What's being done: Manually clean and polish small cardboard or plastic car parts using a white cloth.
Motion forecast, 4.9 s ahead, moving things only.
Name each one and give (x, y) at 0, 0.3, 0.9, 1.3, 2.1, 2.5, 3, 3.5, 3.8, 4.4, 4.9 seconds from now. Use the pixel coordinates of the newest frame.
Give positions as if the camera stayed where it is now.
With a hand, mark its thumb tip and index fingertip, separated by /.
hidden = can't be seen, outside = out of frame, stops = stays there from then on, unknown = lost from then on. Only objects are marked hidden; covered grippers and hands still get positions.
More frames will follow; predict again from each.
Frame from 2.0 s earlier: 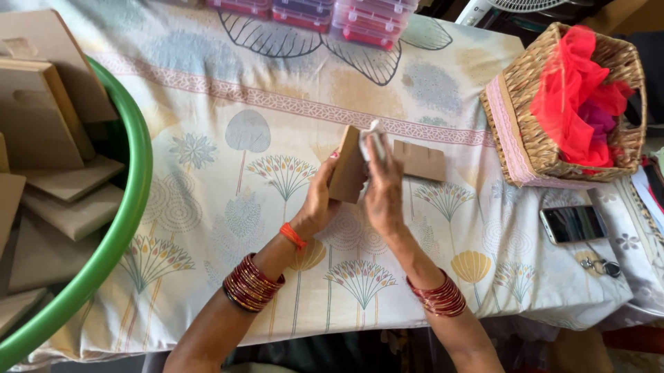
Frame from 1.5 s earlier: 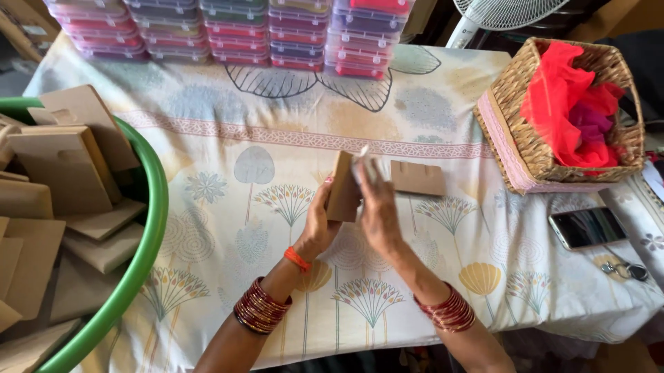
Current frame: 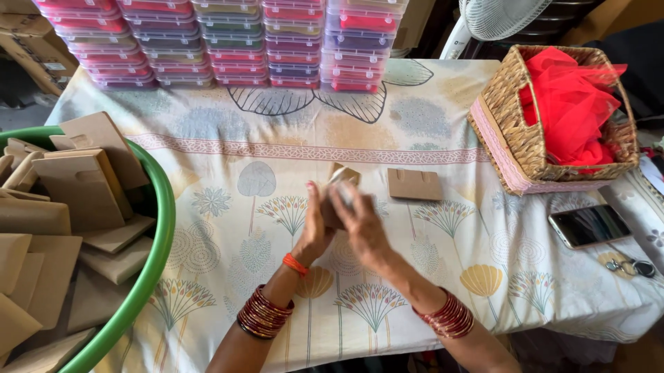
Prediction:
brown slotted flat panel: (338, 195) (351, 207) (352, 207) (336, 195) (329, 188) (345, 206) (347, 207) (350, 209) (345, 205) (355, 212) (355, 213)
white cloth: (338, 184) (362, 166) (366, 169) (349, 180) (329, 202) (354, 180) (355, 181) (359, 179) (347, 182) (365, 173) (367, 173)
left hand: (306, 187)/(341, 184) (321, 190)/(351, 186) (326, 191)/(353, 190) (315, 190)/(338, 190) (307, 185)/(329, 185) (323, 193)/(347, 190) (325, 195)/(342, 192) (325, 196)/(342, 191) (320, 193)/(346, 187) (330, 197)/(346, 192) (333, 198)/(341, 193)
right hand: (356, 216)/(329, 192) (372, 193)/(359, 166) (370, 197)/(363, 169) (366, 207)/(340, 182) (347, 230)/(318, 212) (357, 211)/(344, 181) (357, 212)/(348, 182) (364, 208)/(353, 182) (367, 210)/(341, 187) (374, 199)/(361, 172) (373, 199)/(365, 172)

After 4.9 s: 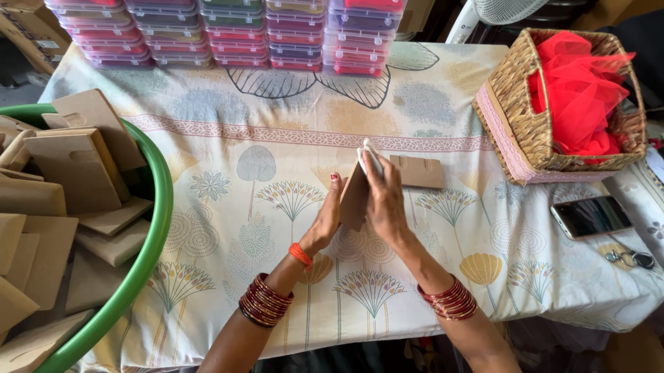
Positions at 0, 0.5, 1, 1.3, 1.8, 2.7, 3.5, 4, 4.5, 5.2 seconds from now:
brown slotted flat panel: (354, 197) (354, 196) (351, 196) (329, 172) (333, 173) (340, 171) (317, 167) (317, 168) (323, 170) (325, 172)
white cloth: (367, 155) (362, 157) (365, 154) (326, 185) (326, 182) (329, 178) (340, 187) (339, 187) (345, 187) (347, 189)
left hand: (332, 181)/(340, 177) (332, 181)/(338, 177) (328, 180)/(336, 173) (299, 173)/(328, 179) (303, 172)/(332, 174) (299, 168)/(340, 169) (312, 165)/(302, 155) (311, 168)/(297, 157) (314, 168)/(299, 154) (317, 169)/(303, 157)
right hand: (373, 182)/(365, 155) (378, 181)/(364, 156) (368, 186)/(359, 155) (342, 211)/(319, 194) (347, 210)/(322, 190) (345, 209)/(320, 188) (344, 198)/(338, 174) (344, 199)/(339, 172) (348, 202)/(346, 173) (350, 194)/(348, 167)

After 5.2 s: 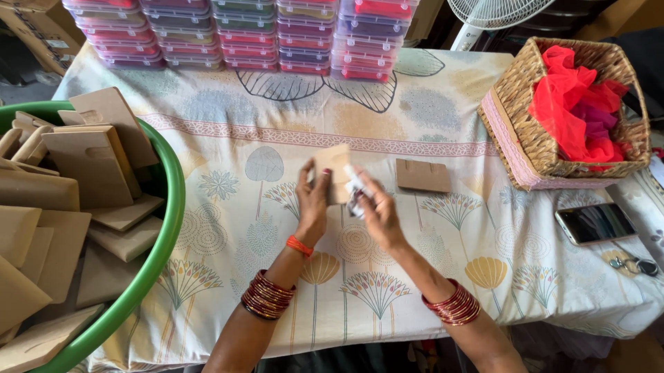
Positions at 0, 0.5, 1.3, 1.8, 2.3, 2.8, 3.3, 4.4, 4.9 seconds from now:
brown slotted flat panel: (333, 174) (330, 175) (358, 189) (366, 191) (378, 186) (367, 193) (364, 193) (365, 197) (358, 198)
white cloth: (355, 192) (351, 194) (383, 174) (385, 173) (388, 166) (385, 159) (380, 161) (375, 166) (364, 169)
left hand: (325, 171)/(312, 159) (323, 175)/(309, 164) (350, 185)/(341, 168) (355, 188)/(347, 171) (369, 192)/(373, 184) (361, 187)/(378, 190) (357, 186)/(374, 196) (356, 185)/(374, 200) (350, 182)/(371, 186)
right hand: (357, 197)/(356, 170) (355, 201)/(355, 176) (379, 185)/(386, 163) (379, 187)/(380, 165) (387, 181)/(393, 156) (387, 180)/(389, 151) (382, 182)/(383, 155) (377, 189)/(375, 164) (369, 193)/(364, 167)

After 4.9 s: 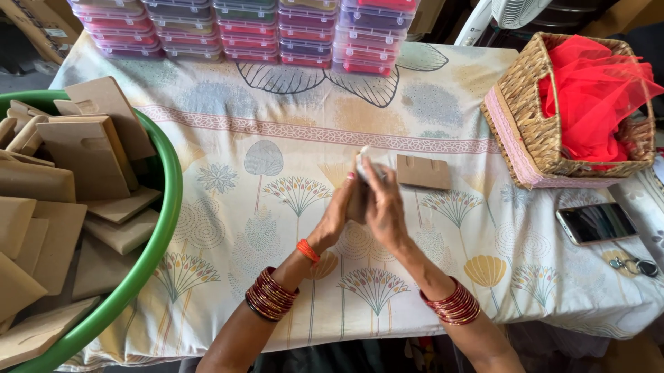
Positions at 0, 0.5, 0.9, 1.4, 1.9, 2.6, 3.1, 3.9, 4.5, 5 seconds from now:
brown slotted flat panel: (357, 194) (353, 188) (361, 194) (361, 199) (362, 199) (353, 187) (347, 173) (356, 186) (356, 192) (362, 203)
white cloth: (363, 164) (358, 167) (373, 159) (372, 160) (373, 159) (353, 170) (341, 184) (375, 158) (370, 155) (371, 166)
left hand: (349, 177)/(370, 181) (337, 176)/(355, 172) (352, 181)/(370, 186) (352, 181)/(370, 184) (346, 177)/(371, 186) (336, 171)/(359, 175) (325, 166)/(350, 173) (342, 172)/(365, 178) (343, 175)/(366, 177) (357, 186)/(378, 190)
right hand: (368, 188)/(364, 162) (364, 191)/(357, 165) (377, 180)/(371, 155) (377, 178)/(370, 155) (380, 178)/(370, 161) (359, 197)/(349, 179) (348, 203)/(335, 186) (379, 178)/(372, 153) (373, 179)/(365, 152) (378, 172)/(374, 158)

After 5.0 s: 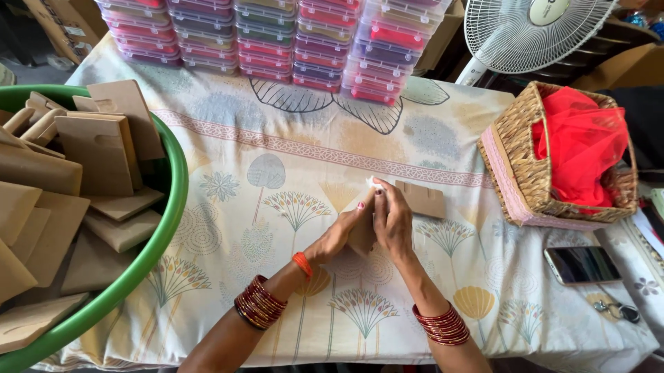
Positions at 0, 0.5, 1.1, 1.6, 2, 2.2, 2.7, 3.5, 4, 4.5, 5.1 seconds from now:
brown slotted flat panel: (362, 222) (342, 191) (357, 213) (356, 217) (354, 199) (362, 212) (350, 205) (361, 211) (360, 212) (366, 217) (358, 213)
white cloth: (375, 186) (361, 207) (366, 180) (358, 184) (336, 191) (370, 176) (359, 179) (373, 181) (371, 181) (378, 179) (368, 182)
left hand: (360, 204)/(378, 210) (330, 186)/(344, 186) (342, 197)/(364, 195) (348, 200)/(365, 195) (331, 198)/(348, 188) (351, 198)/(365, 187) (342, 195)/(359, 186) (351, 194)/(370, 178) (351, 199)/(363, 185) (359, 202)/(373, 186) (350, 199)/(370, 193)
right hand: (380, 193)/(377, 179) (368, 196)/(361, 189) (375, 198)/(363, 179) (368, 201)/(358, 181) (338, 221)/(322, 205) (374, 191)/(369, 169) (363, 203)/(356, 179) (373, 209)/(371, 184) (373, 209)/(368, 185) (379, 206)/(377, 181) (363, 212)/(357, 191)

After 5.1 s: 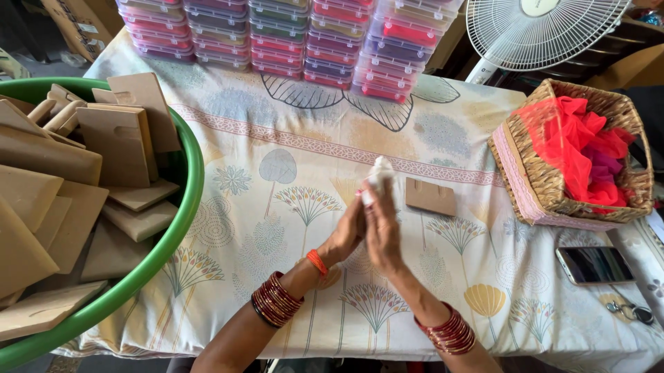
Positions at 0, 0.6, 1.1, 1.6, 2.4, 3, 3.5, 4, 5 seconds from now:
brown slotted flat panel: (365, 208) (367, 202) (365, 210) (374, 220) (369, 198) (368, 195) (372, 206) (389, 215) (389, 208)
white cloth: (378, 177) (363, 181) (377, 175) (390, 168) (357, 180) (358, 177) (401, 190) (397, 193) (412, 177)
left hand: (358, 194)/(378, 189) (347, 192)/(371, 191) (358, 194)/(379, 195) (370, 200)/(385, 202) (360, 194)/(381, 198) (347, 192)/(369, 190) (376, 203)/(367, 187) (389, 214)/(388, 210) (379, 203)/(393, 188)
right hand: (372, 207)/(366, 186) (359, 214)/(345, 196) (372, 204)/(364, 182) (393, 195)/(391, 171) (355, 215)/(340, 199) (360, 211)/(346, 193) (417, 186)/(423, 170) (416, 200)/(419, 170) (410, 182)/(427, 159)

